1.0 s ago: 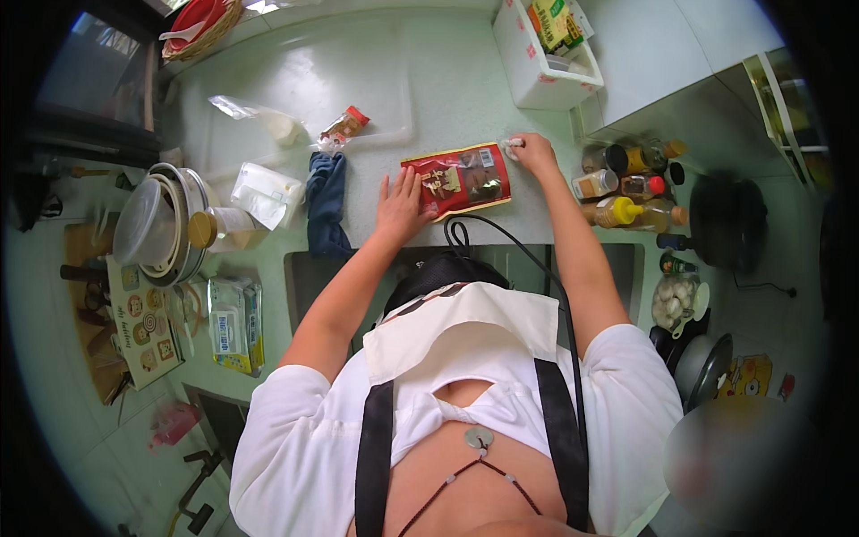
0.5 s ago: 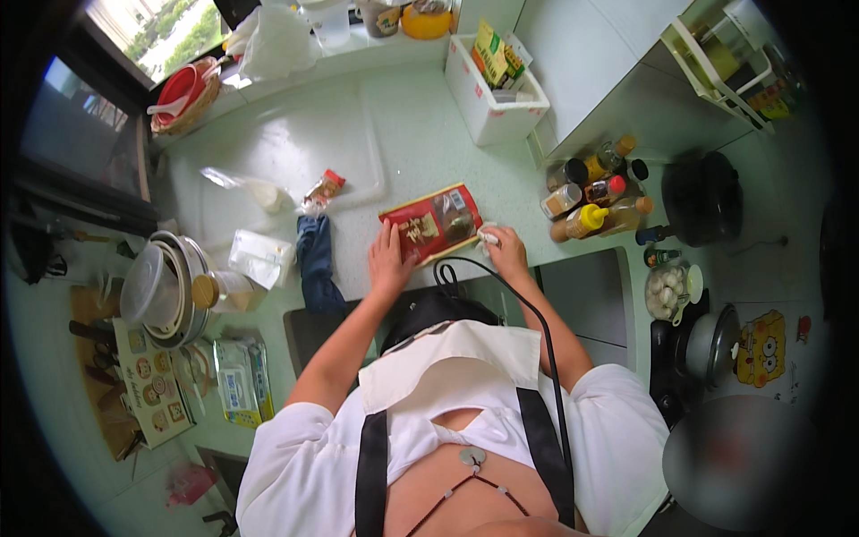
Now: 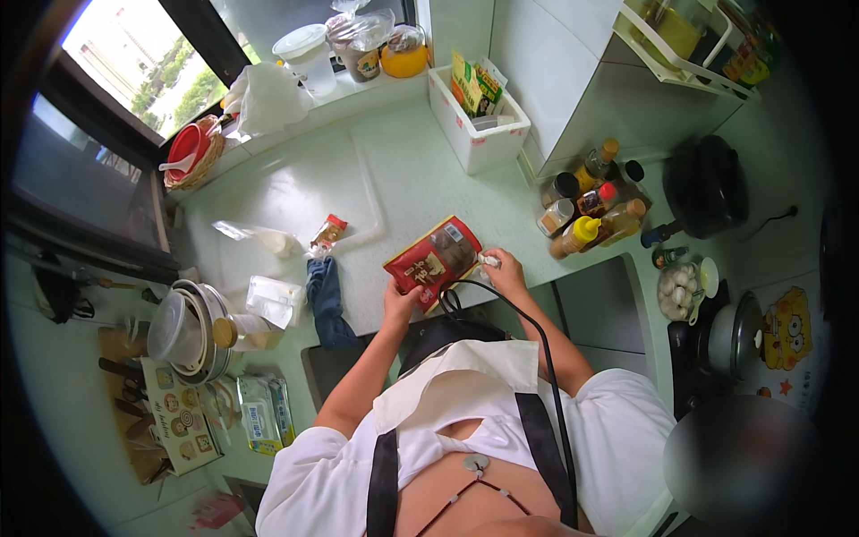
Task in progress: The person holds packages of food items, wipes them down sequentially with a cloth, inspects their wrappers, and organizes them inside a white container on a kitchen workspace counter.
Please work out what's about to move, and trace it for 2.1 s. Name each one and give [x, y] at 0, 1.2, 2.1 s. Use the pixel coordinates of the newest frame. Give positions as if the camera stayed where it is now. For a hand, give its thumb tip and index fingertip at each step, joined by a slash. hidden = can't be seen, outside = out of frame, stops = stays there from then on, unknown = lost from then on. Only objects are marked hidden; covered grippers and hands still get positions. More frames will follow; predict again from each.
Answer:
red food pouch: [435, 262] [440, 66] [463, 69]
crumpled white wiping cloth: [487, 263] [489, 239] [505, 132]
left hand: [422, 286]/[410, 270] [439, 57]/[441, 52] [463, 58]/[465, 55]
right hand: [484, 266]/[486, 255] [489, 239]/[487, 228] [504, 127]/[503, 120]

